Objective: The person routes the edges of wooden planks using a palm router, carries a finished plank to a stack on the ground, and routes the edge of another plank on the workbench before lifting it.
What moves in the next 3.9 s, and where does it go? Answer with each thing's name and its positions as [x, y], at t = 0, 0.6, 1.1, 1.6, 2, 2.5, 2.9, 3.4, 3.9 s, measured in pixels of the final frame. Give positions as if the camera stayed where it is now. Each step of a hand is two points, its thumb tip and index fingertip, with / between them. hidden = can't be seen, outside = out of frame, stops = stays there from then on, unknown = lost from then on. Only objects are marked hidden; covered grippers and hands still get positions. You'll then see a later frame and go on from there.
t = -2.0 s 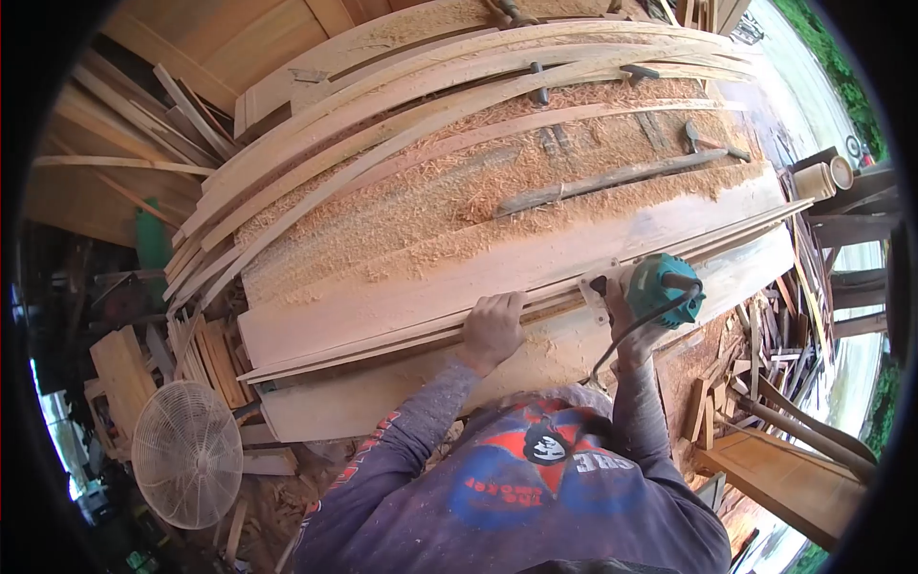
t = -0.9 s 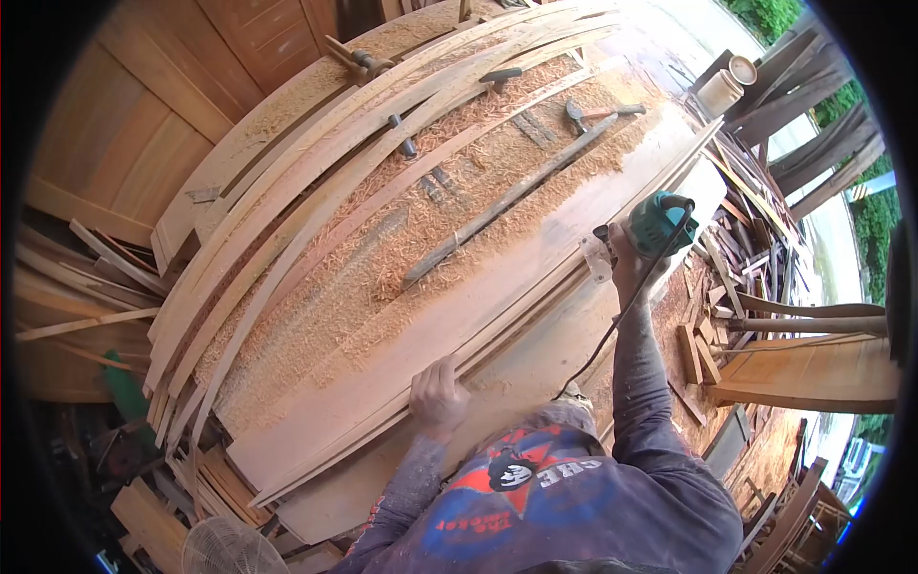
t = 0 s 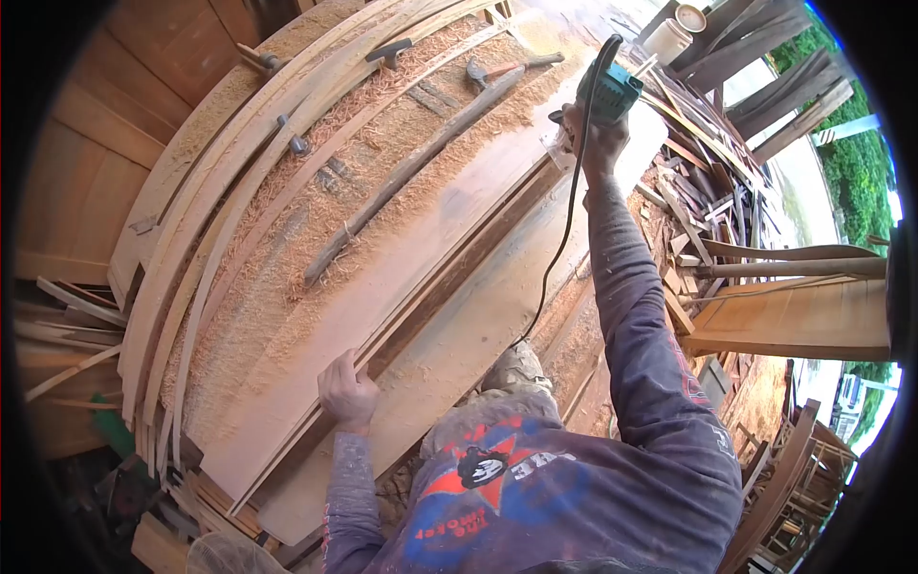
teal palm router: [602, 98] [634, 93] [514, 202] [500, 224] [566, 156] [614, 109] [632, 86] [660, 69] [675, 52]
long narrow wooden plank: [438, 273] [454, 261] [440, 281] [429, 292] [442, 279] [462, 260] [467, 253] [486, 262] [517, 253]
left hand: [361, 362]/[353, 350] [361, 365]/[354, 350] [357, 367]/[354, 350] [352, 368]/[353, 349] [353, 365]/[355, 347] [353, 364]/[354, 348] [355, 359]/[352, 346] [350, 374]/[350, 352] [349, 388]/[341, 366]
right hand: [568, 109]/[593, 99] [600, 98]/[611, 93] [473, 218]/[527, 182] [458, 237]/[495, 195] [521, 158]/[543, 152] [578, 108]/[594, 110] [599, 83]/[616, 84] [637, 66]/[633, 70] [652, 52]/[651, 49]

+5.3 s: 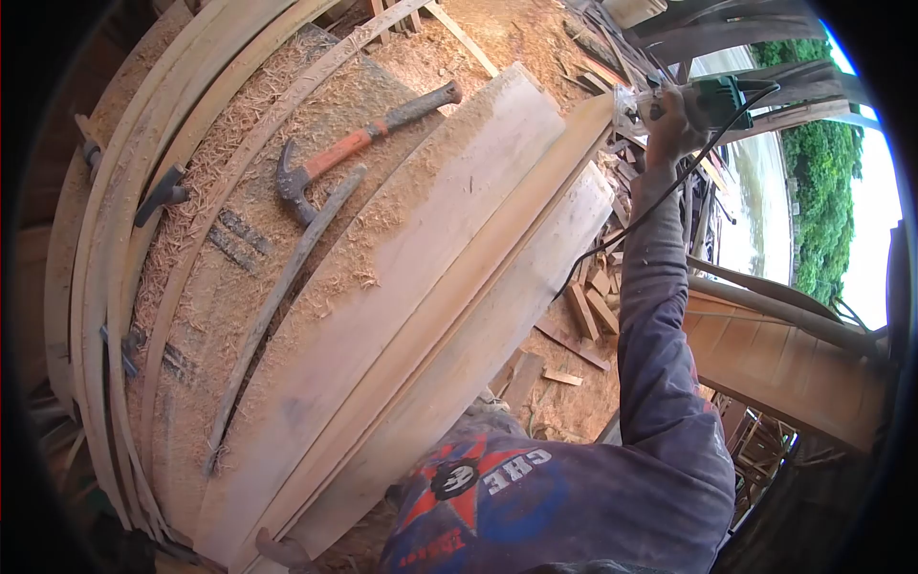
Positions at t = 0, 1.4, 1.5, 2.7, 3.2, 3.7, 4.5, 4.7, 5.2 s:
teal palm router: [700, 105] [666, 194] [677, 167] [698, 71] [698, 68] [702, 77] [679, 110] [673, 130] [618, 199]
long narrow wooden plank: [409, 352] [362, 352] [363, 349] [397, 343] [389, 338] [382, 340] [360, 359] [357, 362] [340, 381]
right hand: [662, 88]/[665, 88] [614, 184]/[629, 182] [627, 158]/[642, 155] [677, 58]/[677, 58] [667, 58]/[663, 59] [674, 64]/[672, 65] [639, 109]/[647, 102] [628, 131]/[633, 123] [554, 215]/[575, 189]

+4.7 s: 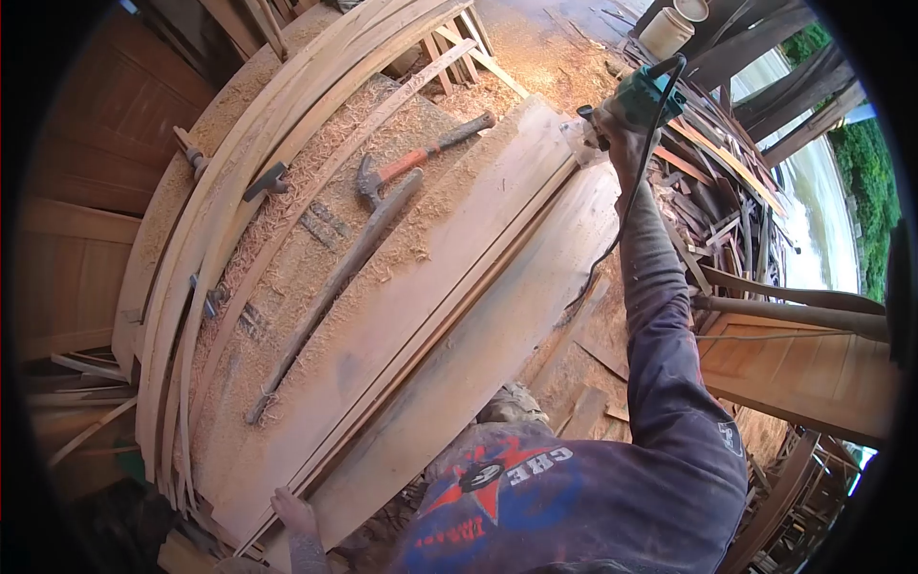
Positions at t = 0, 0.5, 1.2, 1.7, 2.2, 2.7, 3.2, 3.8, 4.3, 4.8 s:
teal palm router: [637, 105] [591, 158] [490, 277] [412, 365] [348, 427] [311, 464] [306, 466] [326, 465] [304, 460] [286, 476]
long narrow wooden plank: [413, 352] [394, 361] [361, 406] [347, 425] [331, 448] [339, 446] [329, 454] [321, 465] [324, 472] [319, 480]
left hand: [294, 501]/[287, 489] [298, 497]/[289, 492] [295, 496]/[289, 491] [296, 492]/[288, 487] [296, 495]/[285, 484] [295, 492]/[287, 485] [295, 497]/[286, 490] [287, 505]/[278, 500] stops
right hand: [599, 113]/[606, 109] [543, 177]/[560, 159] [445, 299]/[457, 280] [375, 382]/[386, 365] [329, 444]/[334, 426] [306, 485]/[296, 458] [326, 486]/[292, 476] [341, 479]/[312, 474] [326, 471]/[286, 464] [308, 494]/[271, 475]

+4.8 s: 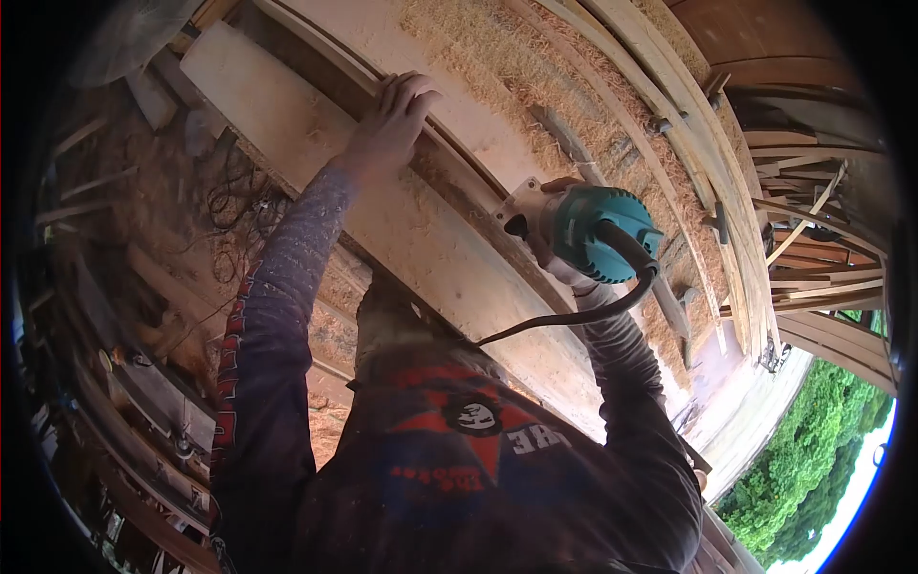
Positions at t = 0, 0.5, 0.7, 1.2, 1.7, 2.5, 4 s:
teal palm router: [590, 232] [536, 143] [491, 99] outside outside outside outside
long narrow wooden plank: [488, 215] [462, 194] [449, 177] [398, 126] [346, 66] [305, 45] [333, 53]
left hand: [415, 130]/[438, 104] [395, 101]/[370, 76] [383, 98]/[340, 58] [323, 50]/[293, 26] [285, 25]/[268, 13] [285, 27]/[254, 7] [290, 24]/[264, 6]
right hand: [531, 235]/[564, 183] [467, 155]/[475, 119] [423, 117]/[432, 87] [318, 35]/[325, 19] outside outside outside

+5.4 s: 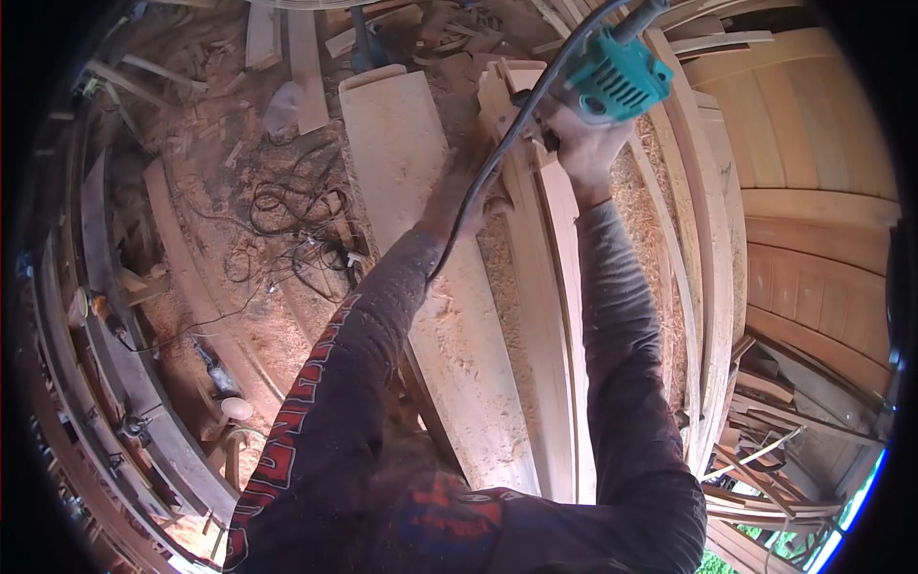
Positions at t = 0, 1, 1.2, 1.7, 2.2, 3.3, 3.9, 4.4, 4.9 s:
teal palm router: [602, 79] outside [547, 0] [550, 17] [575, 61] [630, 253] [632, 349] [624, 396] [613, 446]
long narrow wooden plank: [545, 309] [540, 282] [542, 284] [542, 298] [548, 309] [544, 367] [543, 386] [553, 436] [548, 448]
left hand: [511, 207]/[499, 147] [512, 207]/[500, 148] [510, 208]/[498, 148] [510, 209]/[503, 144] [509, 206]/[503, 146] [509, 203]/[500, 147] [518, 207]/[507, 149] [561, 330]/[578, 284] [559, 303]/[557, 278]
right hand: [544, 99]/[561, 86] [493, 20]/[507, 5] [491, 28]/[509, 10] [495, 49]/[497, 37] [518, 89]/[535, 72] [567, 263]/[574, 252] [564, 354]/[579, 335] [565, 403]/[581, 395] [573, 447]/[574, 437]

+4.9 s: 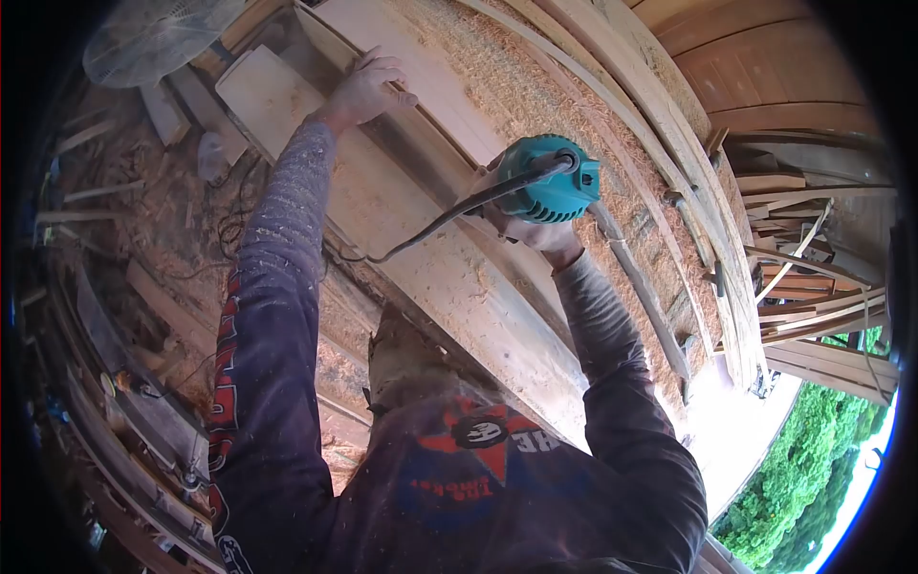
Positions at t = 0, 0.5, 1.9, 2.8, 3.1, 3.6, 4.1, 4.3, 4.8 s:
teal palm router: [538, 182] [580, 253] [656, 407] [692, 468] [690, 458] [666, 398] [674, 418] [686, 440] [693, 475]
long narrow wooden plank: [509, 255] [516, 253] [601, 352] [604, 364] [598, 357] [581, 329] [593, 342] [597, 352] [588, 361]
left hand: [409, 100]/[400, 88] [407, 97]/[404, 77] [565, 307]/[591, 269] [565, 304]/[562, 275] [560, 301]/[558, 273] [547, 287]/[554, 270] [552, 289]/[557, 270] [551, 286]/[557, 272] [541, 280]/[550, 271]
right hand: [494, 206]/[479, 186] [550, 256]/[543, 243] [640, 398]/[644, 383] [681, 453]/[683, 455] [683, 442]/[688, 445] [653, 379]/[678, 383] [666, 396]/[684, 413] [680, 422]/[689, 436] [691, 460]/[692, 469]

